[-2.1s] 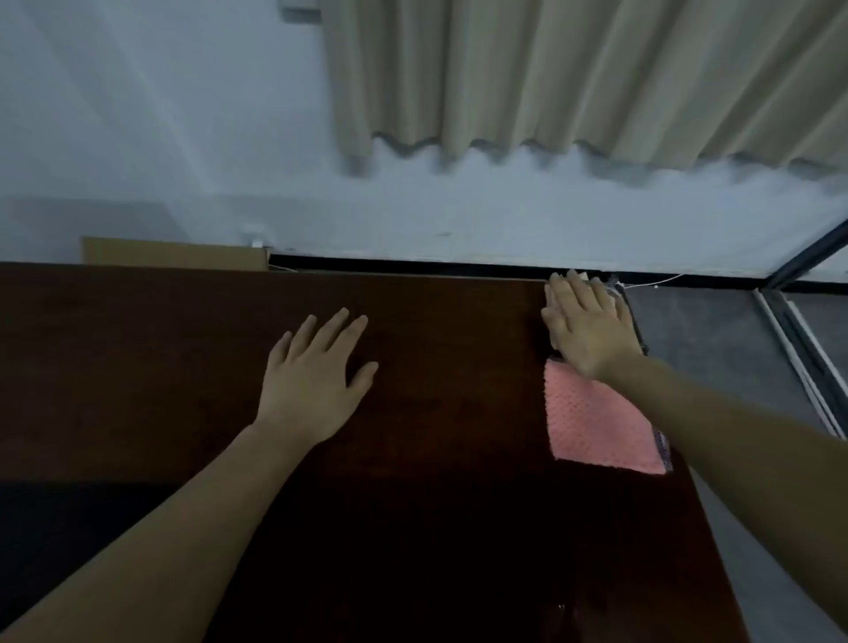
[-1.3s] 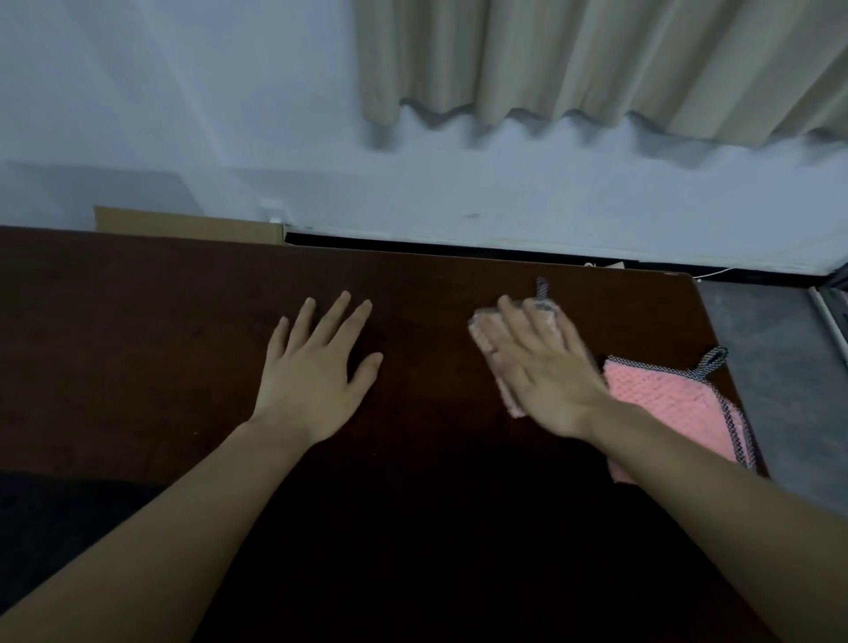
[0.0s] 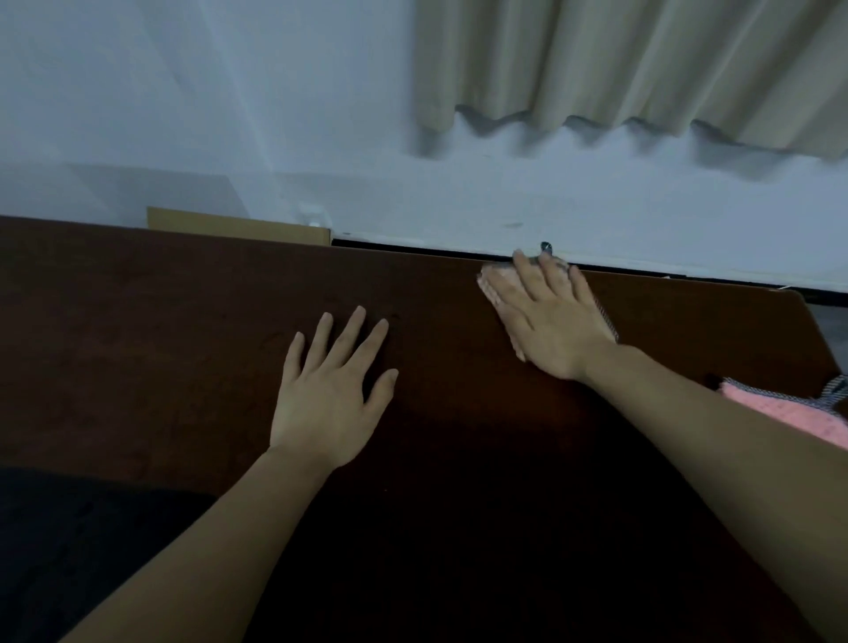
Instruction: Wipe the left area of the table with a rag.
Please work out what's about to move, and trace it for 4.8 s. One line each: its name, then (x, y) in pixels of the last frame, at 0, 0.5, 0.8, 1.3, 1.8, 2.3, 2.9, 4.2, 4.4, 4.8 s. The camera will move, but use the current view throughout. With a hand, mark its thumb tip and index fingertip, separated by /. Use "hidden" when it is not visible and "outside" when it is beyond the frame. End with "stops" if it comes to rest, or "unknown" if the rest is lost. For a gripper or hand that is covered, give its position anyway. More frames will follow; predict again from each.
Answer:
pale pink rag with checkered trim: (545, 306) (525, 361) (517, 341) (522, 313) (520, 306) (476, 363) (438, 361) (443, 326) (435, 292) (411, 336)
left hand: (392, 363)/(382, 312) (391, 364)/(382, 314) (392, 363)/(382, 314) (394, 365)/(383, 315) (392, 360)/(382, 310) (330, 342)/(331, 292) (310, 352)/(312, 301) stops
right hand: (505, 299)/(491, 261) (492, 370)/(463, 320) (477, 342)/(460, 298) (480, 314)/(467, 277) (479, 300)/(468, 262) (435, 363)/(423, 316) (397, 360)/(387, 313) (400, 329)/(382, 286) (393, 292)/(385, 252) (372, 335)/(364, 293)

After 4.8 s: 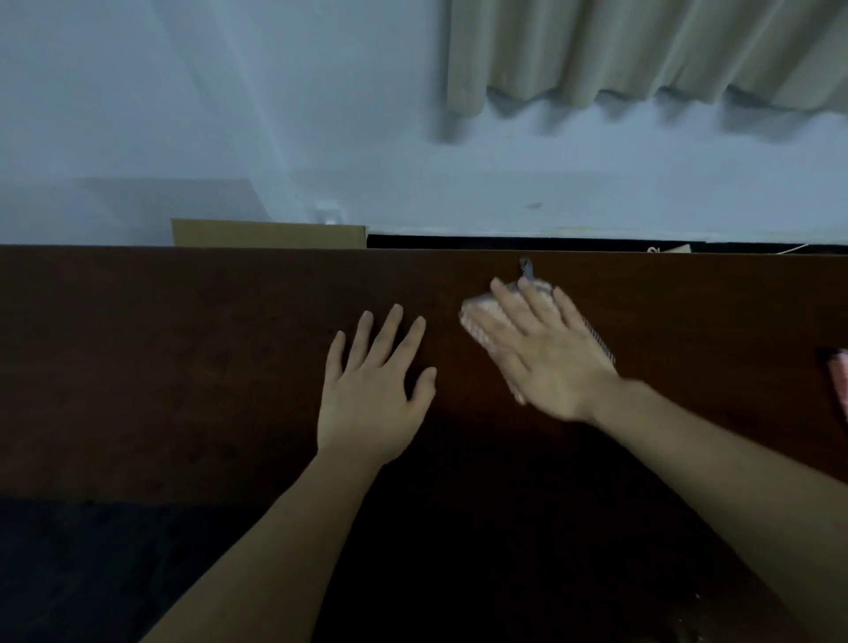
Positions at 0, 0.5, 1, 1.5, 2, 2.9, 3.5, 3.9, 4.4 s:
pale pink rag with checkered trim: (534, 338) (521, 401) (512, 340) (488, 305) (470, 344) (435, 293) (436, 290) (433, 402) (418, 347)
left hand: (430, 362)/(418, 310) (431, 363)/(419, 309) (429, 360)/(413, 306) (343, 363)/(337, 313) (340, 367)/(337, 320) (340, 369)/(339, 320) (341, 368)/(338, 318) (336, 368)/(327, 311) (276, 364)/(274, 317)
right hand: (498, 341)/(472, 298) (480, 408)/(456, 360) (476, 343)/(459, 293) (448, 305)/(436, 266) (431, 344)/(410, 303) (395, 293)/(385, 257) (399, 287)/(389, 251) (395, 419)/(370, 370) (379, 365)/(360, 312)

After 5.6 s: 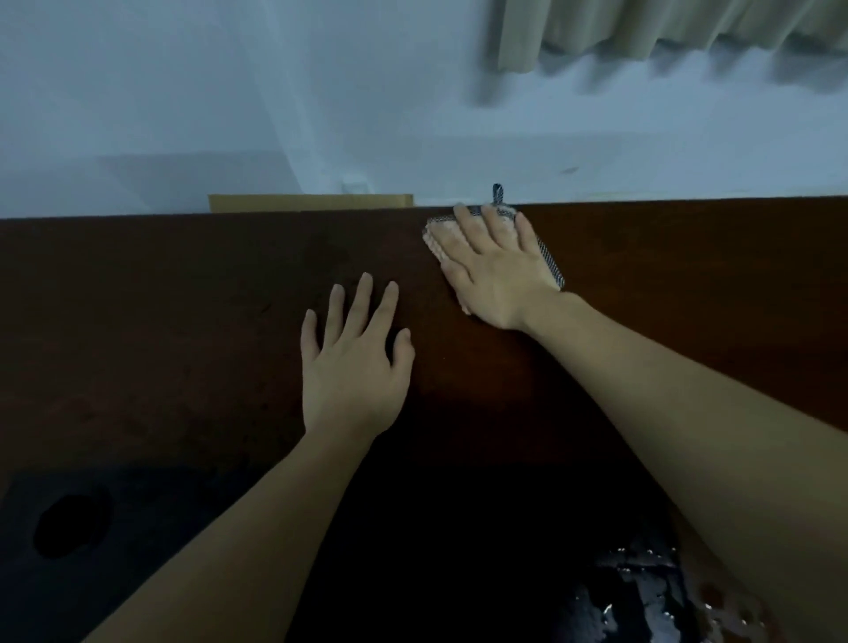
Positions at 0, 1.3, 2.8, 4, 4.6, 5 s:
pale pink rag with checkered trim: (490, 257) (468, 275) (421, 284) (420, 373) (403, 358) (381, 376)
left hand: (402, 325)/(388, 277) (335, 329)/(343, 283) (337, 329)/(344, 281) (344, 312)/(346, 276) (435, 340)/(409, 284) (424, 365)/(395, 310)
right hand: (448, 260)/(436, 219) (421, 273)/(414, 232) (378, 283)/(364, 243) (444, 347)/(440, 299) (497, 323)/(486, 284) (496, 324)/(483, 285)

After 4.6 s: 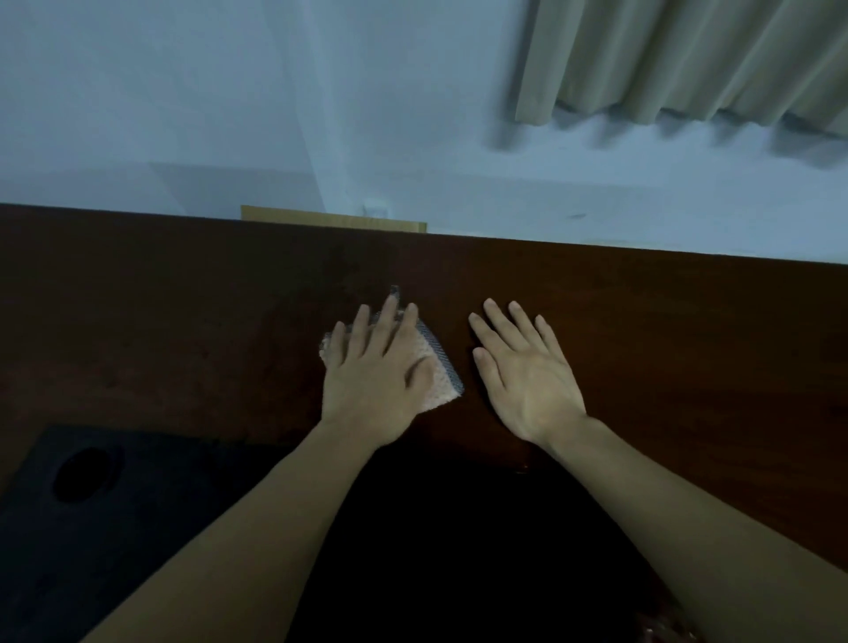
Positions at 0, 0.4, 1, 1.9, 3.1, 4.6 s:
pale pink rag with checkered trim: (394, 365) (372, 378) (362, 329) (351, 291) (319, 318) (304, 357)
left hand: (424, 352)/(407, 301) (411, 373)/(392, 322) (409, 320)/(396, 273) (404, 302)/(401, 253) (379, 339)/(373, 280) (362, 376)/(363, 314)
right hand: (479, 342)/(474, 308) (478, 343)/(472, 309) (473, 345)/(465, 306) (438, 332)/(444, 301) stops

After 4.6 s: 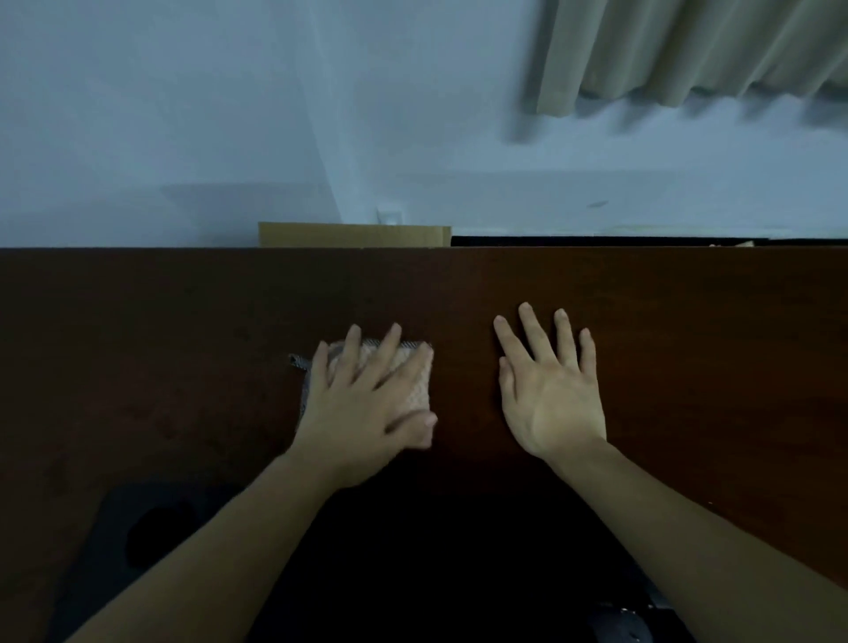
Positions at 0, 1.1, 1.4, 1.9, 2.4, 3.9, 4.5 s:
pale pink rag with checkered trim: (370, 394) (317, 274) (291, 352) (289, 286) (285, 333) (320, 417) (253, 433)
left hand: (432, 409)/(423, 340) (368, 277)/(361, 234) (341, 376)/(353, 315) (338, 294)/(335, 245) (341, 339)/(333, 284) (386, 432)/(379, 360) (314, 453)/(324, 381)
right hand: (505, 356)/(501, 315) (424, 335)/(432, 306) (423, 337)/(434, 314) (432, 336)/(436, 309) (427, 340)/(439, 309) (422, 341)/(435, 306) (413, 340)/(437, 311)

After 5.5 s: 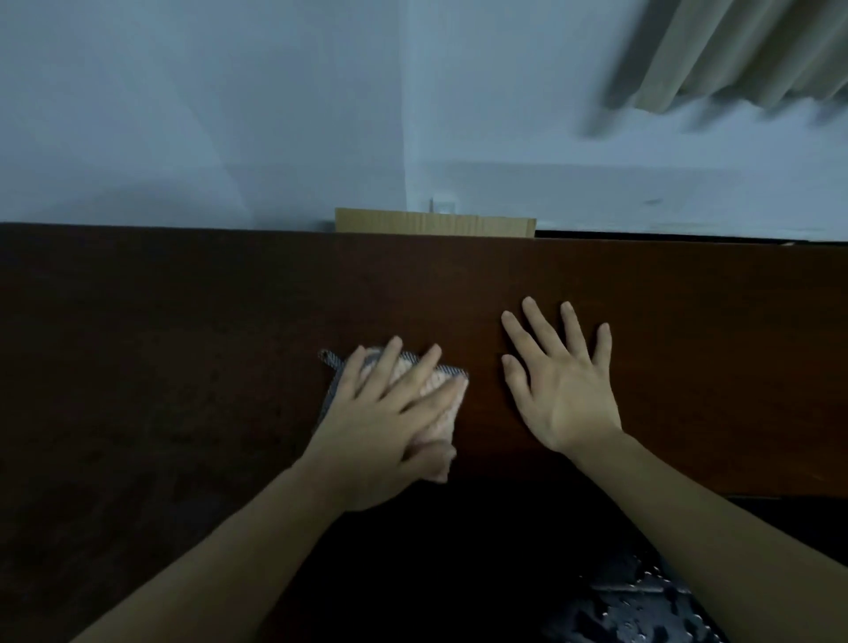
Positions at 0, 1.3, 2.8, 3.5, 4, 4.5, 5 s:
pale pink rag with checkered trim: (392, 414) (378, 278) (369, 277) (379, 285) (358, 406) (355, 354) (355, 344)
left hand: (455, 445)/(464, 374) (432, 287)/(428, 238) (426, 279)/(411, 234) (437, 285)/(420, 239) (418, 426)/(422, 360) (416, 359)/(407, 302) (413, 349)/(404, 296)

